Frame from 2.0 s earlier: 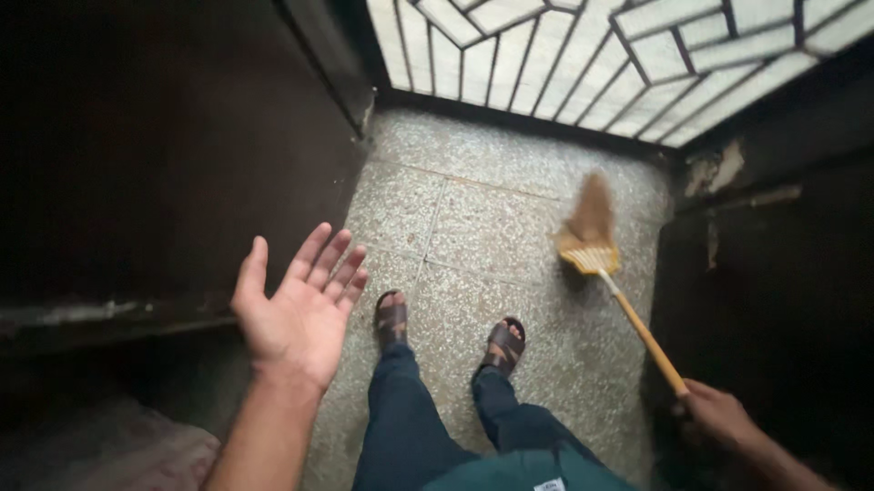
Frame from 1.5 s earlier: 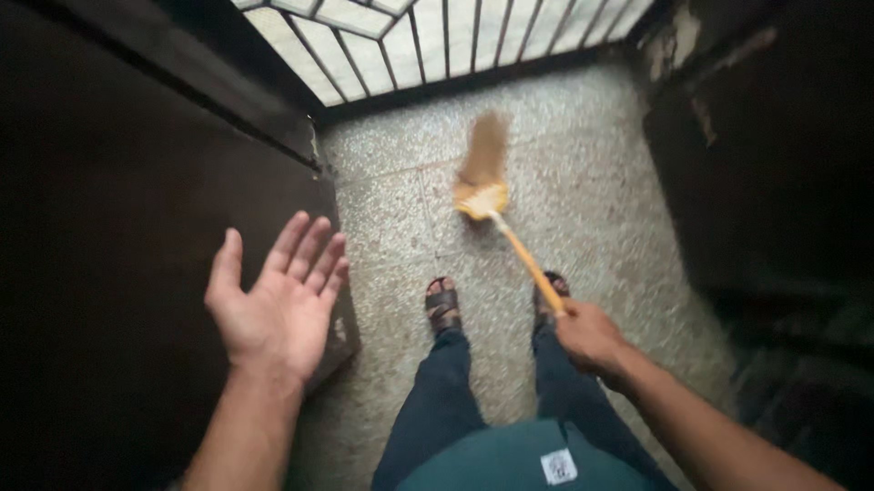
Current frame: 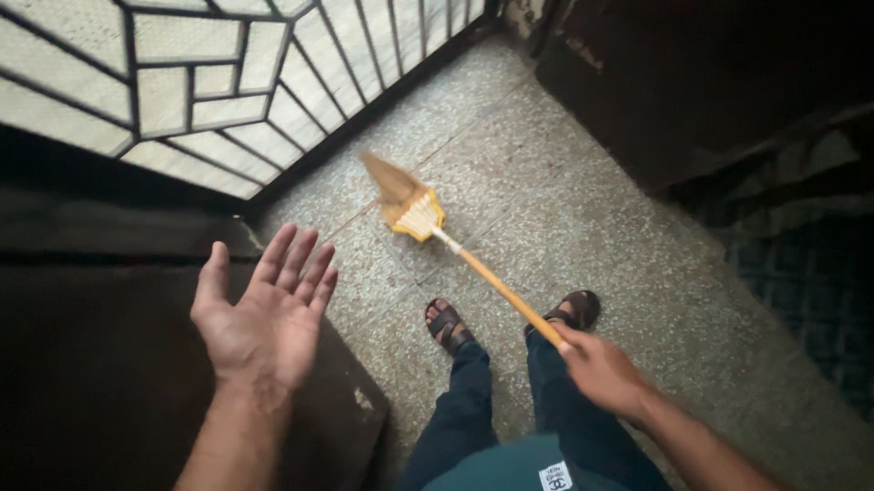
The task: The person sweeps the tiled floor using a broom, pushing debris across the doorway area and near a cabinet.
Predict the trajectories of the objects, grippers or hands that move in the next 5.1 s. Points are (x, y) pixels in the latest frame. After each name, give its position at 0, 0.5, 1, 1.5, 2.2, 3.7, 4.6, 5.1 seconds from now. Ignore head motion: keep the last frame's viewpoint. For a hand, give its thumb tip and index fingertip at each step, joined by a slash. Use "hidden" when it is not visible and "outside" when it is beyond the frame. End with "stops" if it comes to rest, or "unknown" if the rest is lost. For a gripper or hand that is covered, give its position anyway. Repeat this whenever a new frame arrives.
yellow-handled straw broom: (457, 250) (658, 258) (484, 255) (557, 166) (457, 184) (497, 166) (543, 191) (394, 257)
left hand: (217, 246)/(295, 227) (245, 226)/(323, 210) (192, 246)/(282, 221) (164, 281)/(257, 245) (160, 264)/(249, 229) (128, 304)/(219, 255) (107, 271)/(205, 238) (106, 256)/(203, 228)
right hand: (563, 345)/(555, 322) (691, 343)/(684, 345) (561, 336)/(554, 319) (632, 252)/(629, 234) (595, 250)/(590, 234) (579, 229)/(568, 219) (613, 256)/(604, 250) (495, 306)/(486, 284)

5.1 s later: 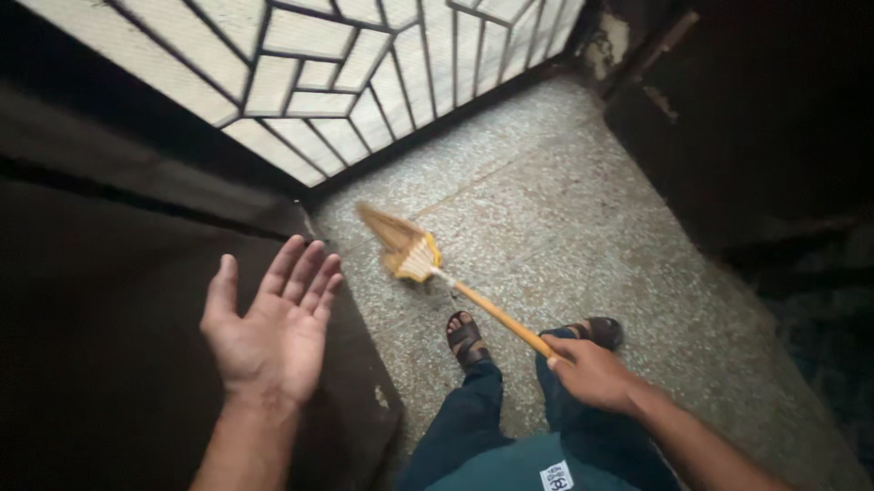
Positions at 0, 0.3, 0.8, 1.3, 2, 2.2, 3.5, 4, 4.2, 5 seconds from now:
yellow-handled straw broom: (453, 284) (571, 240) (574, 272) (560, 258) (569, 289) (506, 295) (516, 298) (685, 355) (638, 316) (676, 343)
left hand: (223, 257)/(302, 238) (246, 245)/(322, 231) (300, 221)/(361, 214) (316, 221)/(378, 219) (333, 217)/(392, 215) (328, 219)/(385, 217) (350, 236)/(406, 236) (367, 235)/(412, 245) (367, 237)/(412, 245) (398, 238)/(432, 253)
right hand: (548, 357)/(540, 332) (646, 375)/(646, 353) (631, 383)/(624, 361) (639, 379)/(634, 352) (621, 396)/(617, 378) (583, 388)/(575, 367) (597, 410)/(589, 388) (715, 431)/(707, 441) (683, 417)/(670, 417) (726, 454)/(715, 443)

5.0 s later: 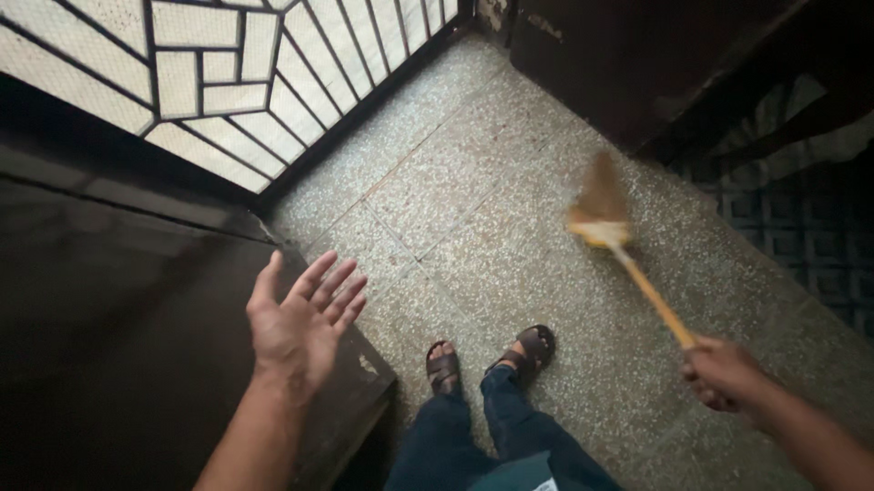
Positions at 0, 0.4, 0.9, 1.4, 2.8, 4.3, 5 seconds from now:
yellow-handled straw broom: (625, 261) (605, 284) (546, 317) (715, 460) (739, 459) (799, 422) (755, 336)
left hand: (275, 257)/(334, 256) (318, 252)/(374, 253) (431, 246)/(465, 260) (520, 255)/(537, 270) (519, 232)/(544, 247) (701, 278)/(694, 283) (682, 271)/(681, 272)
right hand: (692, 354)/(683, 345) (650, 382)/(649, 372) (608, 431)/(608, 410) outside outside outside (794, 489)/(797, 468)

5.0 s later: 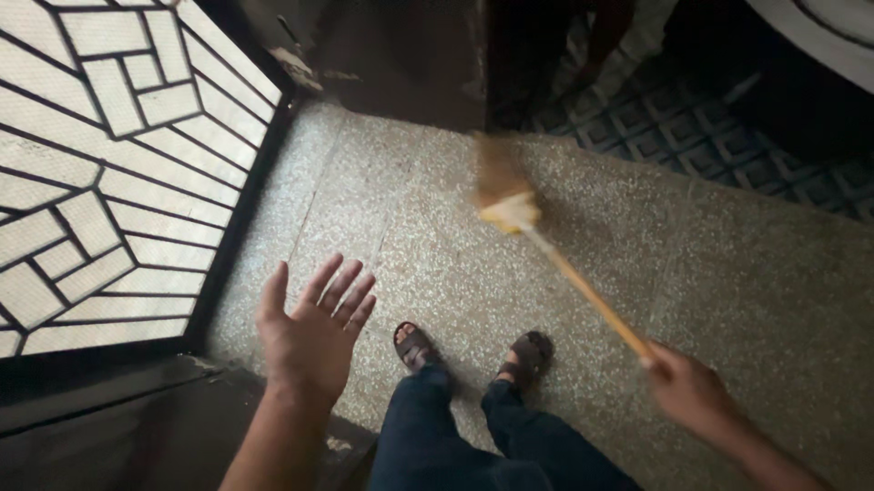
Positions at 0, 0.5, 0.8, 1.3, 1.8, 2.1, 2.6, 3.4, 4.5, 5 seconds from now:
yellow-handled straw broom: (545, 247) (628, 308) (532, 276) (427, 275) (516, 282) (440, 227) (387, 225) (435, 243) (507, 295) (345, 250)
left hand: (279, 268)/(343, 256) (204, 269)/(279, 260) (114, 272)/(203, 263) (20, 255)/(126, 247) (21, 259)/(126, 249) outside/(105, 249) (14, 266)/(122, 254) (23, 273)/(129, 260) (34, 275)/(135, 262) (20, 293)/(122, 276)
right hand: (640, 358)/(645, 336) (649, 374)/(641, 380) (564, 355)/(564, 351) (517, 379)/(520, 366) (539, 327)/(541, 326) (484, 295)/(479, 297) (477, 319)/(482, 304) (479, 327)/(480, 337) (542, 381)/(537, 384) (404, 318)/(411, 318)

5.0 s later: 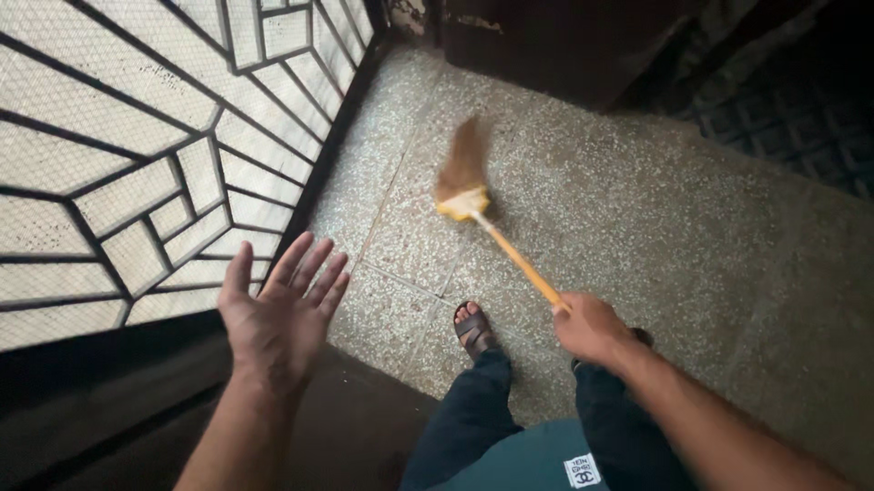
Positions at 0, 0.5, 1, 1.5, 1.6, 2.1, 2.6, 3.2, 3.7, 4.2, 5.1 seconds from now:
yellow-handled straw broom: (489, 228) (552, 217) (584, 266) (441, 254) (454, 240) (636, 256) (526, 242) (544, 193) (552, 219) (449, 225) (497, 207)
left hand: (243, 248)/(311, 237) (240, 264)/(306, 253) (253, 246)/(316, 238) (246, 257)/(308, 248) (244, 259)/(307, 250) (265, 260)/(328, 253) (254, 265)/(317, 253) (226, 279)/(293, 261) (212, 277)/(285, 258) (210, 282)/(282, 261) (191, 289)/(265, 265)
right hand: (556, 307)/(557, 306) (649, 337)/(630, 348) (644, 370)/(643, 365) (545, 325)/(536, 314) (564, 324)/(553, 306) (683, 350)/(680, 344) (593, 325)/(590, 314) (627, 290)/(623, 276) (614, 306)/(612, 297) (566, 308)/(558, 299) (552, 287)/(554, 289)

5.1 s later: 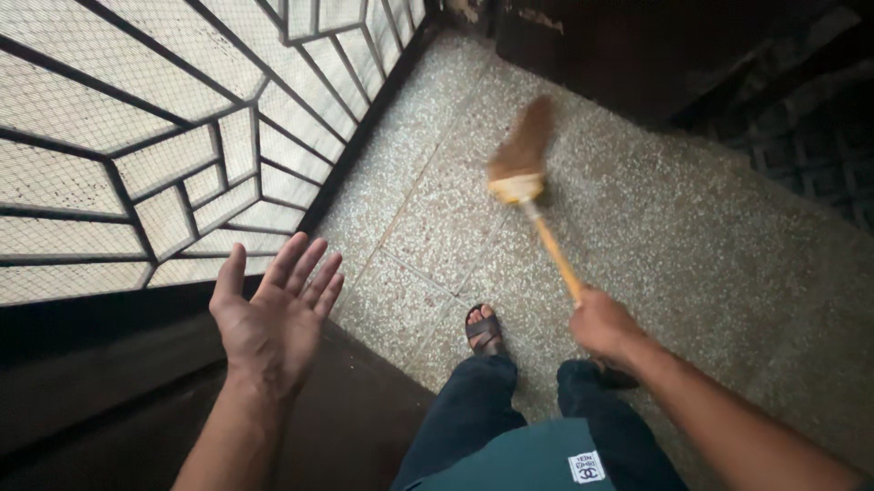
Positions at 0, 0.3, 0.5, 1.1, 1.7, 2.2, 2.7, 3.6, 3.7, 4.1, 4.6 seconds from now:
yellow-handled straw broom: (535, 217) (463, 216) (521, 175) (494, 242) (455, 149) (379, 226) (410, 150) (377, 224) (407, 194) (437, 196) (350, 263)
left hand: (234, 249)/(305, 235) (221, 257)/(297, 241) (214, 263)/(291, 243) (200, 278)/(279, 252) (128, 319)/(216, 277) (99, 373)/(183, 321) (96, 402)/(180, 346) (96, 474)/(176, 403) (106, 475)/(183, 407) (87, 485)/(168, 412) outside/(171, 421)
right hand: (575, 308)/(576, 310) (565, 299)/(560, 294) (617, 277)/(613, 257) (573, 325)/(574, 326) (553, 228)/(554, 213) (478, 252)/(473, 241) (503, 188)/(502, 172) (518, 248)/(519, 232) (535, 220)/(533, 202) (534, 227)/(532, 222) (467, 271)/(463, 258)

